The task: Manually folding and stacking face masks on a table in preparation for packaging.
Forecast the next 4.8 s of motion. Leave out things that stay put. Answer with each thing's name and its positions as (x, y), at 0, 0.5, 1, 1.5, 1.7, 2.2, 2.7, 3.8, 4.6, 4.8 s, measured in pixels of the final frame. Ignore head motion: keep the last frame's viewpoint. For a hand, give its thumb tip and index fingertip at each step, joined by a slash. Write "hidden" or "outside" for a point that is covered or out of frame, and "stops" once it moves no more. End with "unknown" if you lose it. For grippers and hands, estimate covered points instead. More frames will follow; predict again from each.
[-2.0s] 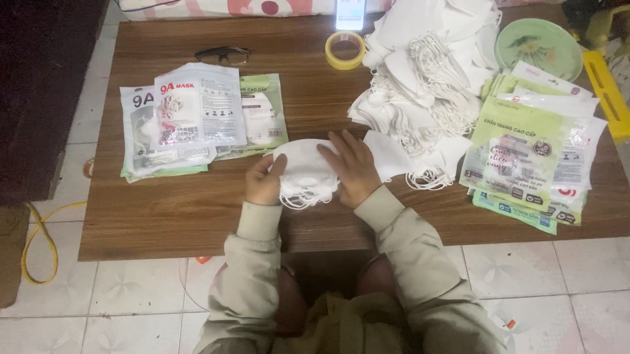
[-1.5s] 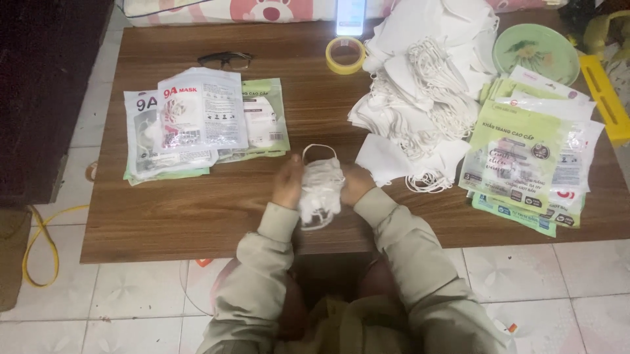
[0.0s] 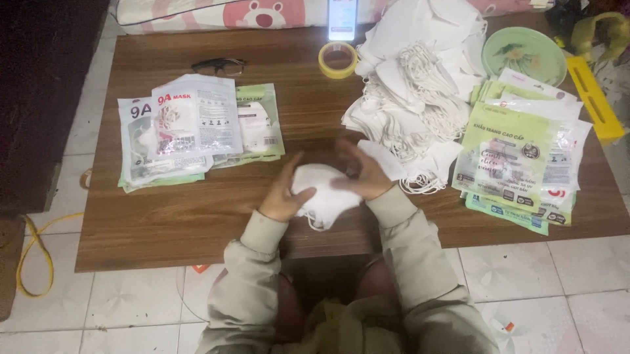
stack of white face masks: (323, 193) (319, 169) (308, 198) (301, 199) stops
left hand: (318, 193)/(302, 154) (290, 163)/(271, 147) unknown
right hand: (332, 184)/(338, 146) (320, 169)/(331, 156) (304, 192)/(305, 182) (316, 187)/(308, 173) (313, 189)/(306, 173) (316, 182)/(314, 160) (320, 183)/(316, 167) (315, 183)/(308, 176) (311, 191)/(307, 177) (313, 190)/(309, 177)

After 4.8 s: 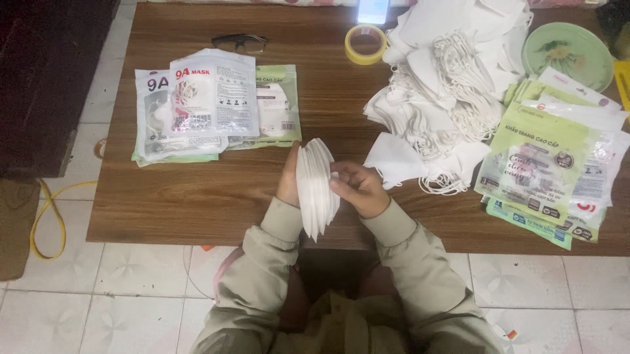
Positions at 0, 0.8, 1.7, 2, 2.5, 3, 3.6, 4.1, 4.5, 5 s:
right hand: (332, 182)/(329, 168) (330, 182)/(329, 162) (332, 180)/(331, 153) (333, 179)/(327, 161) (335, 174)/(331, 152) (331, 177)/(331, 151) (329, 177)/(328, 154) (327, 182)/(327, 158) (332, 176)/(325, 162) (327, 183)/(327, 156)

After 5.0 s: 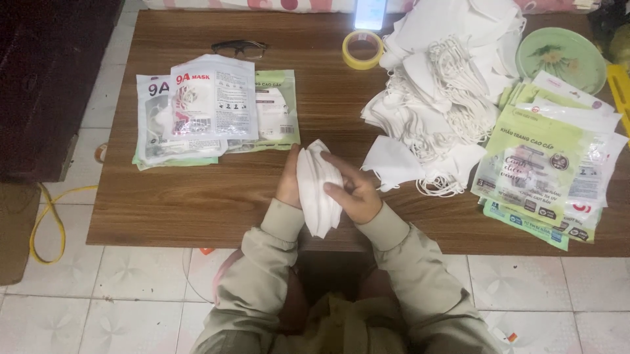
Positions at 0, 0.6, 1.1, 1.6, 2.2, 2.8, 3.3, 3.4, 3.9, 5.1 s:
stack of white face masks: (319, 188) (321, 187) (396, 123) (298, 139) (283, 150) (279, 149) (254, 144) (247, 140) (327, 187) (356, 174)
single white face mask: hidden hidden (343, 203) (337, 205) (374, 183) stops
green mask packaging bag: (530, 163) (530, 163) (530, 163) (530, 163) (530, 163) (530, 165) (365, 201) (328, 197) (309, 217) (297, 188)
left hand: (298, 145)/(304, 152) (301, 145)/(306, 153) (318, 156)/(306, 149) (306, 159)/(293, 146) (297, 152)/(269, 145) (287, 149)/(264, 142) (267, 146)/(241, 146) (261, 147)/(237, 148) (340, 195)/(319, 173) (323, 194)/(322, 197)
right hand: (325, 185)/(324, 158) (326, 184)/(329, 162) (395, 148)/(406, 130) (330, 200)/(337, 175) (397, 171)/(403, 151) (479, 203)/(489, 186) (368, 161)/(368, 156) (326, 162)/(327, 158) (342, 191)/(335, 164) (353, 177)/(363, 149)

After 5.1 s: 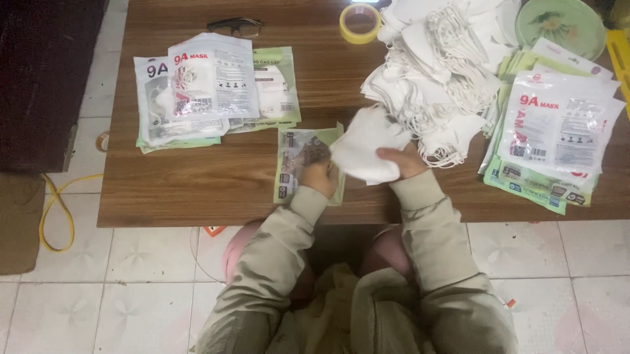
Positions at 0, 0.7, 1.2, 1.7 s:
stack of white face masks: (369, 147) (347, 172) (326, 168) (342, 211)
green mask packaging bag: (308, 165) (291, 158) (316, 163) (347, 205)
left hand: (334, 170)/(332, 174) (327, 161)/(324, 156) (353, 171)/(353, 158) (341, 169)/(325, 153)
right hand: (367, 148)/(375, 121) (343, 173)/(354, 146) (329, 175)/(337, 147) (360, 154)/(355, 143)

